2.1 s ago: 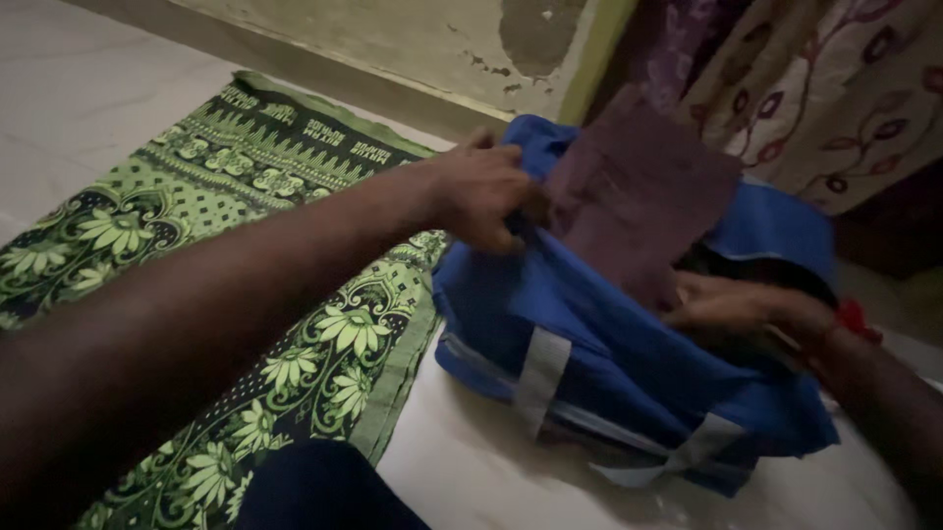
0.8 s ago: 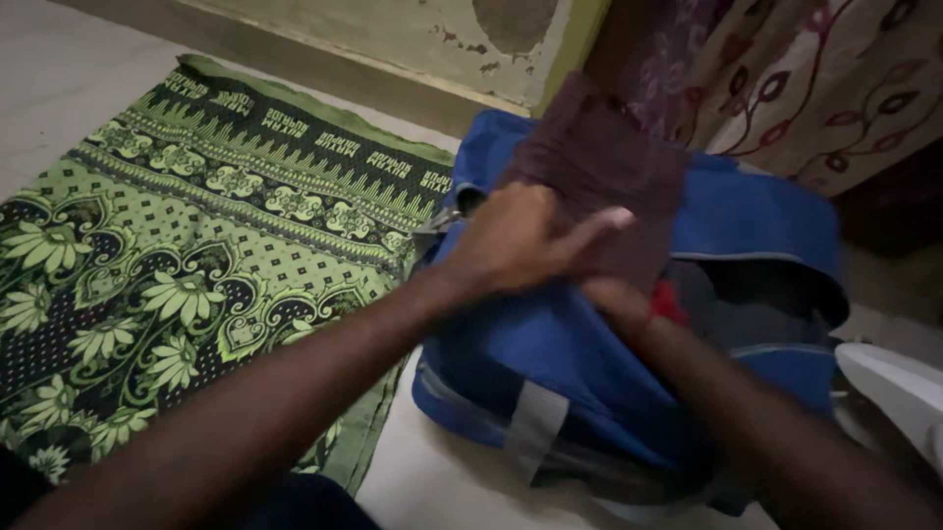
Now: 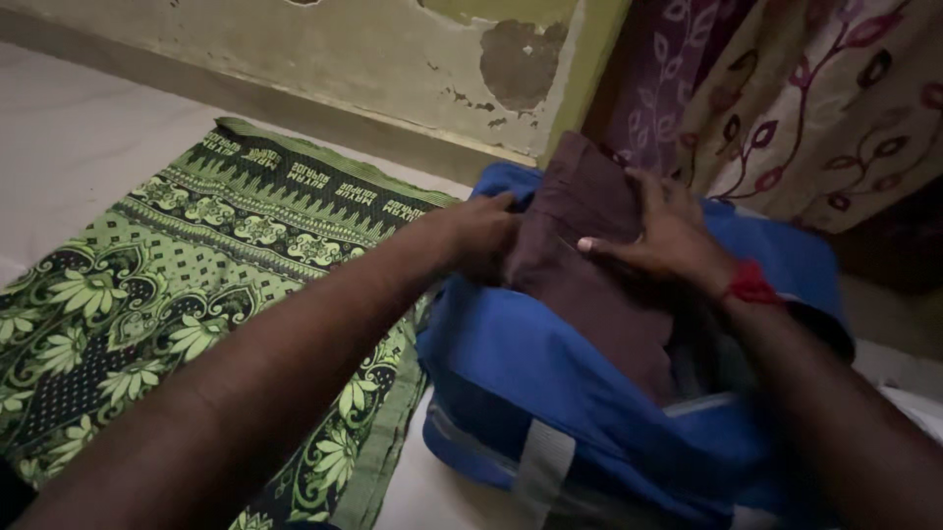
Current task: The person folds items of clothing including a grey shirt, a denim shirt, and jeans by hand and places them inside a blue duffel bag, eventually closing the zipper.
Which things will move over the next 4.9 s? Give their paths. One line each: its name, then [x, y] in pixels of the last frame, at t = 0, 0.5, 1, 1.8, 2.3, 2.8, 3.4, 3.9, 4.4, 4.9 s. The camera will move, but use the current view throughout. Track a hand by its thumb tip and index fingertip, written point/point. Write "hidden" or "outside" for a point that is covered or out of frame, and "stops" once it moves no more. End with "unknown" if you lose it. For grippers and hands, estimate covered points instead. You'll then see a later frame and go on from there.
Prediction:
maroon folded trousers: [597, 258] [614, 254] [581, 269] [550, 257] [543, 250] [535, 243] [511, 224] [548, 225] [515, 237] [567, 287]
blue duffel bag: [626, 368] [630, 374] [617, 351] [626, 341] [631, 333] [629, 363] [601, 364] [623, 364] [603, 364] [627, 346]
left hand: [502, 277]/[526, 237] [516, 216]/[523, 193] [556, 153]/[550, 133] [563, 188]/[555, 185] [613, 270]/[560, 264] [653, 414]/[636, 379] [634, 355]/[598, 340] [645, 337]/[611, 328] [618, 335]/[586, 322] [587, 270]/[565, 213]
right hand: [585, 250]/[637, 165] [630, 248]/[659, 200] [598, 236]/[619, 189] [567, 273]/[568, 235] [578, 262]/[564, 250] [619, 362]/[599, 343] [617, 340]/[599, 321] [608, 345]/[589, 302] [615, 352]/[587, 291] [644, 346]/[599, 280]

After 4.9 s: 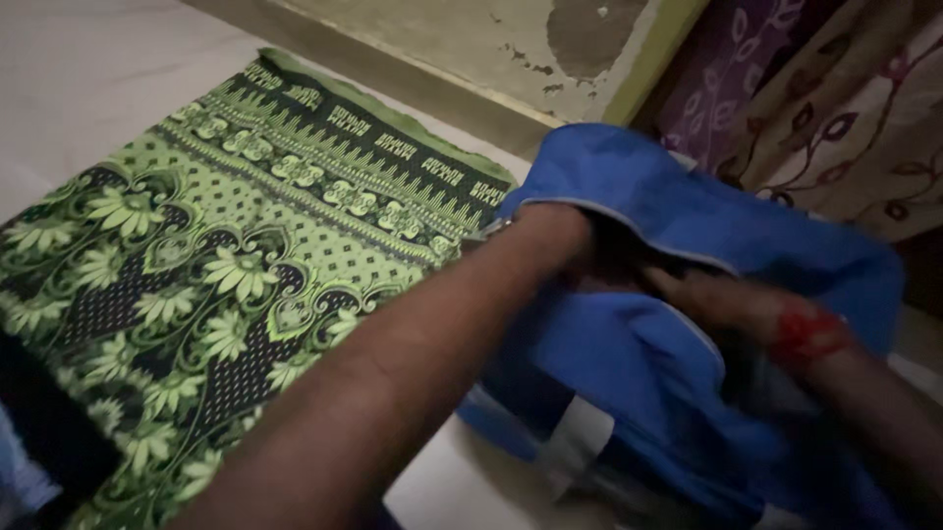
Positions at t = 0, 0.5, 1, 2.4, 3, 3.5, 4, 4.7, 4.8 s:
maroon folded trousers: [611, 268] [594, 250] [594, 259] hidden hidden hidden hidden hidden hidden
grey folded jeans: outside outside outside outside outside outside outside [238, 282] [527, 214]
blue duffel bag: [678, 331] [678, 331] [678, 331] [580, 282] [448, 330] stops
left hand: [642, 252]/[624, 190] [602, 255]/[587, 203] [565, 259]/[546, 236] [579, 235]/[578, 220] [13, 270]/[15, 234] outside outside [285, 105]/outside [396, 79]/outside
right hand: [682, 337]/[641, 265] [633, 280]/[631, 239] [645, 309]/[623, 266] [596, 250]/[602, 229] [204, 298]/[224, 271] outside/[24, 461] outside/[39, 453] [482, 242]/[468, 221] [599, 232]/[573, 201]

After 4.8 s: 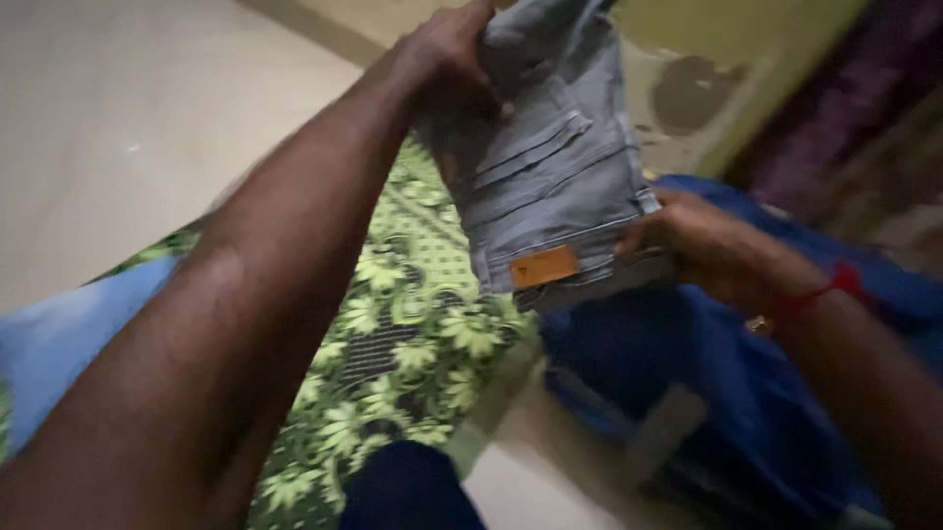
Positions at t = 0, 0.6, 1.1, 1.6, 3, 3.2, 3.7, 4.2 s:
grey folded jeans: [548, 169] [847, 383] [911, 512] [920, 523] [893, 394] outside outside outside
blue duffel bag: [722, 361] [722, 361] [722, 361] [834, 373] [753, 365] [750, 373] [766, 377] [773, 378]
left hand: [494, 122]/[480, 39] [854, 257]/[849, 211] [823, 300]/[852, 273] [867, 287]/[899, 272] [897, 511]/outside [929, 432]/[928, 399] outside [913, 434]/outside
right hand: [624, 245]/[609, 223] outside outside outside outside outside [904, 469]/[904, 426] outside

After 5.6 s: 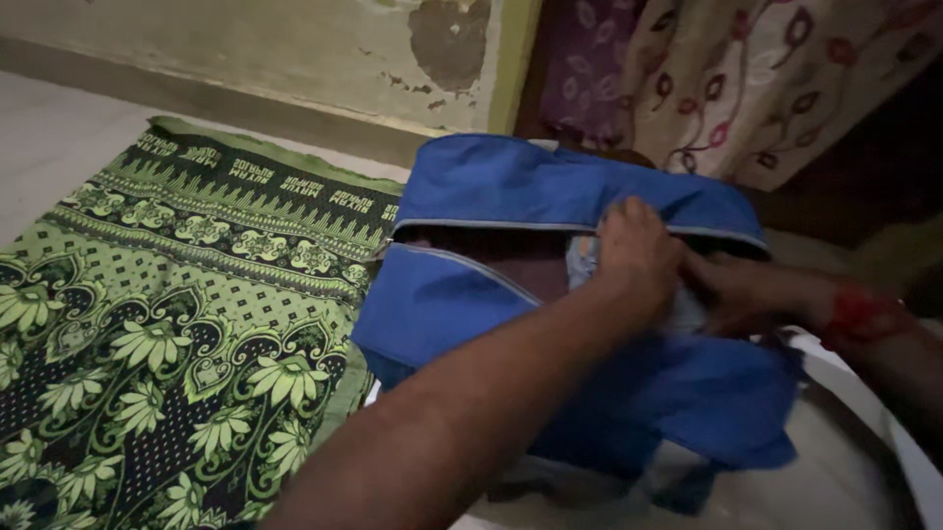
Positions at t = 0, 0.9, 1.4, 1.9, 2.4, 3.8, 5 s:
grey folded jeans: [670, 302] [652, 290] [647, 300] [642, 287] [635, 262] hidden hidden
blue duffel bag: [582, 317] [582, 317] [582, 317] [582, 317] [581, 304] hidden [291, 446]
left hand: [658, 280]/[653, 255] [639, 269]/[620, 237] [650, 288]/[613, 256] [648, 278]/[603, 237] [626, 225]/[604, 202] outside outside
right hand: [696, 338]/[664, 249] [663, 306]/[674, 254] [665, 329]/[648, 265] [651, 311]/[640, 266] [578, 266]/[583, 237] outside outside

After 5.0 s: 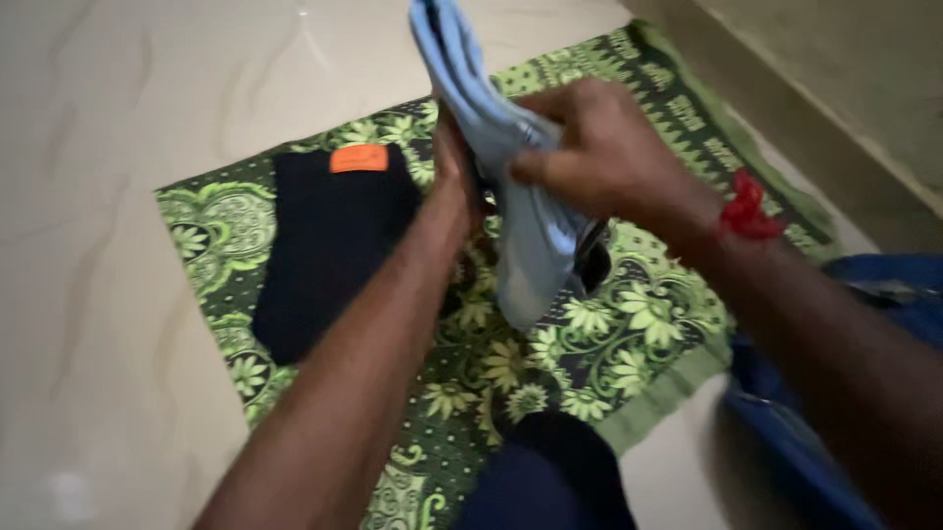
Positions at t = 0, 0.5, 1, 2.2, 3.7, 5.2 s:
light blue folded jeans: [508, 169] [656, 269] outside outside outside outside
blue duffel bag: [840, 397] [840, 397] [840, 397] outside outside outside
left hand: [439, 105]/[487, 114] [621, 194]/[684, 199] [869, 159]/outside outside outside outside
right hand: [521, 169]/[509, 123] [693, 255]/[701, 206] outside outside outside outside

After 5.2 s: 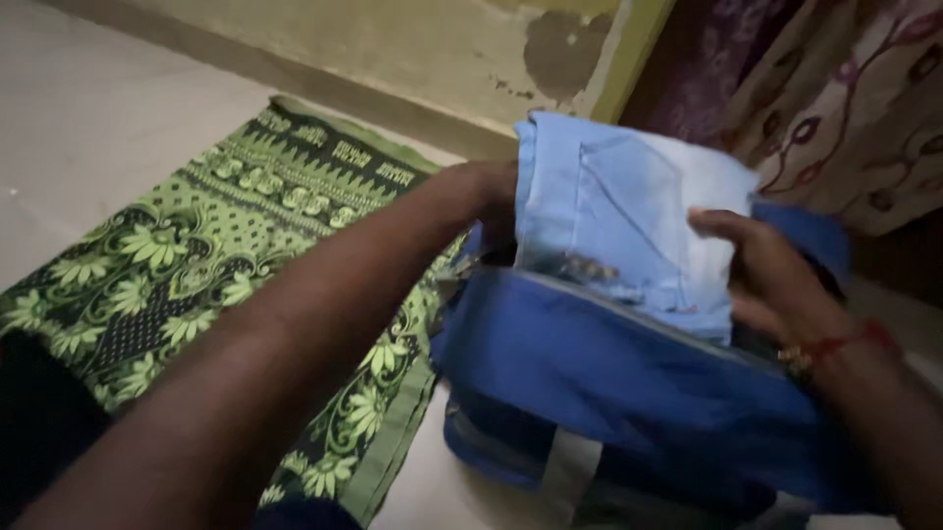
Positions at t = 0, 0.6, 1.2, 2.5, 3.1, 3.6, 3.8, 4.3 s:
light blue folded jeans: [631, 228] [603, 224] [575, 222] [599, 262] [652, 265] [594, 279] [608, 291] hidden
blue duffel bag: [648, 361] [628, 347] [624, 337] [610, 319] [621, 327] [634, 329] [641, 334] [633, 333]
left hand: [555, 214]/[557, 200] [556, 139]/[556, 129] [588, 142]/[575, 133] [549, 187]/[561, 173] [570, 216]/[566, 196] [578, 294]/[547, 274] [595, 295]/[572, 291] [591, 252]/[583, 225]
right hand: [698, 220]/[671, 215] [638, 234]/[635, 240] [558, 261]/[555, 214] [606, 199]/[613, 192] [541, 297]/[534, 261] [614, 301]/[566, 248] [629, 321]/[589, 293] [613, 284]/[597, 263]

